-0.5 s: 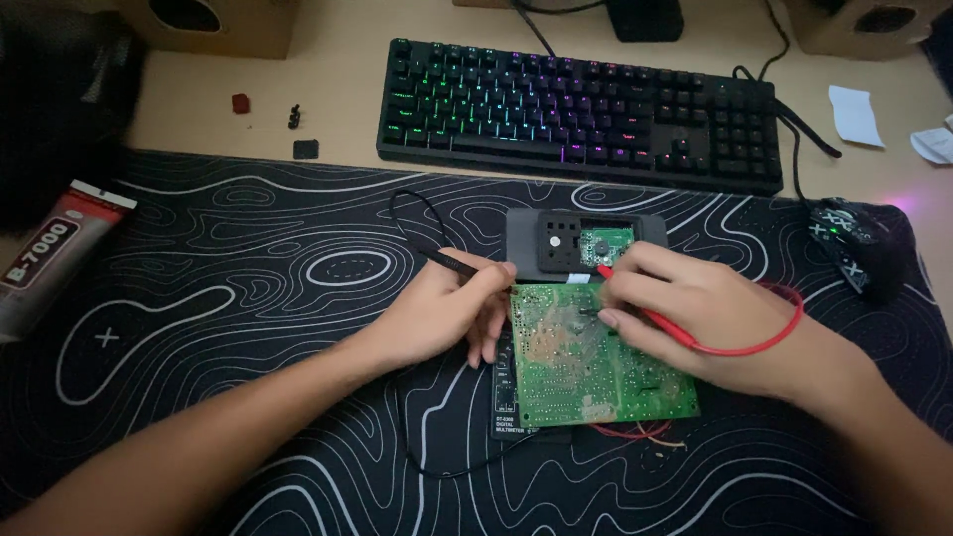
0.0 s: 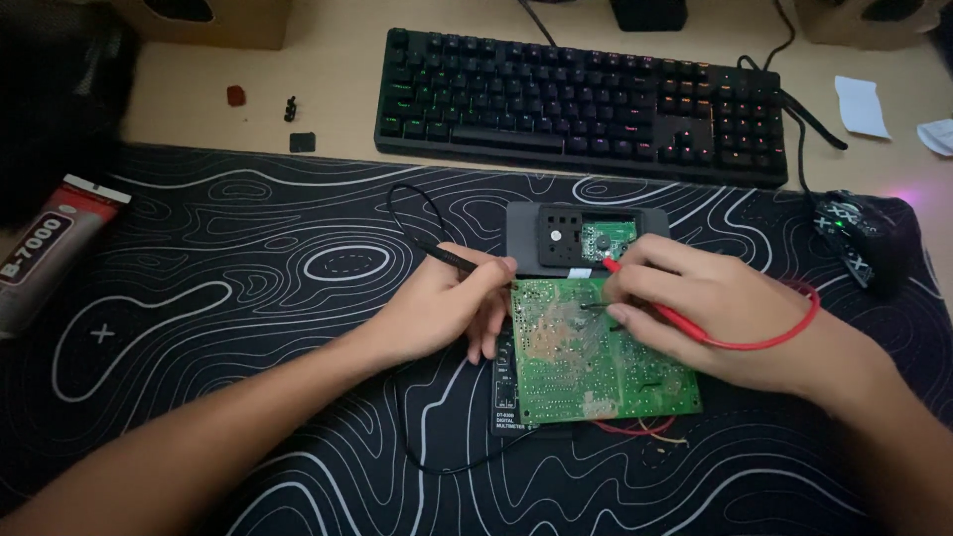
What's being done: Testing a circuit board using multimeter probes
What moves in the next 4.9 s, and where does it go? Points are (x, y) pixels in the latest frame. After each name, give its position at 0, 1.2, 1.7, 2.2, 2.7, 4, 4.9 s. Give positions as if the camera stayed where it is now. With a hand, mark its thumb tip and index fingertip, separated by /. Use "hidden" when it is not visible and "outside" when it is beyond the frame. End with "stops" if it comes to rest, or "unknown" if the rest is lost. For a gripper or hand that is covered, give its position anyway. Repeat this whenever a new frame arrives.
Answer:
red multimeter probe: (660, 305) (685, 287) (693, 267) (686, 268) (689, 273) (651, 315) (652, 311)
black multimeter probe: (459, 262) (456, 268) (458, 276) (457, 281) (455, 284) stops
left hand: (516, 264)/(499, 328) (519, 270)/(502, 326) (526, 281)/(498, 328) (525, 285)/(497, 333) (524, 287)/(494, 335) (520, 288)/(503, 331) (520, 295)/(511, 333)
right hand: (620, 318)/(612, 317) (624, 318)/(627, 295) (625, 309)/(639, 276) (615, 312)/(643, 269) (621, 326)/(647, 275) (603, 310)/(598, 302) (592, 316)/(610, 313)

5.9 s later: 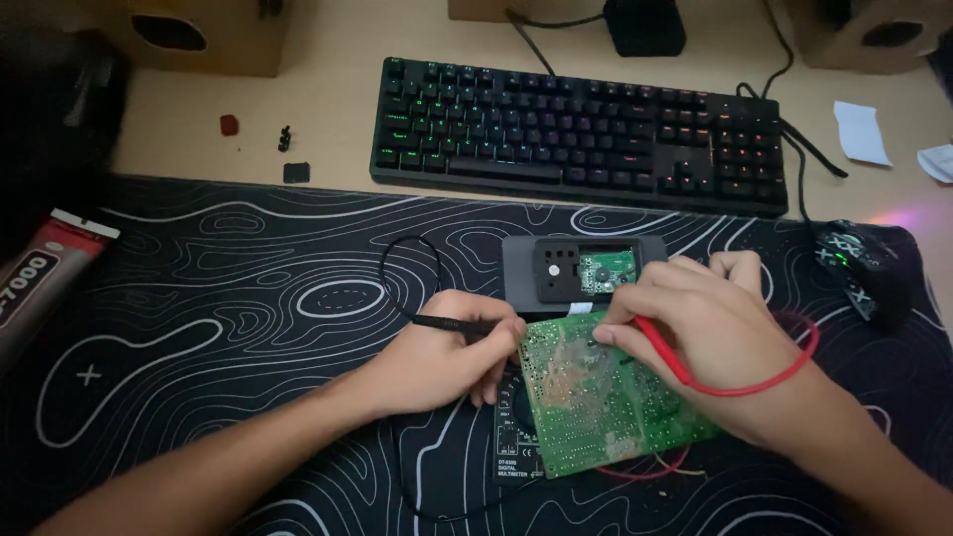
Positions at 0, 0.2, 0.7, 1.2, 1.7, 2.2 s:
red multimeter probe: (655, 339) (650, 335) (668, 317) (666, 326) (676, 336) (676, 335)
black multimeter probe: (463, 326) (461, 325) (462, 324) (458, 324) (461, 310) (457, 303)
left hand: (515, 331)/(515, 367) (519, 330)/(517, 365) (517, 331)/(515, 367) (520, 329)/(509, 367) (522, 314)/(506, 358) (514, 307)/(499, 351)
right hand: (596, 336)/(621, 346) (592, 334)/(625, 346) (603, 324)/(623, 347) (607, 321)/(634, 349) (615, 337)/(633, 351) (611, 331)/(624, 351)

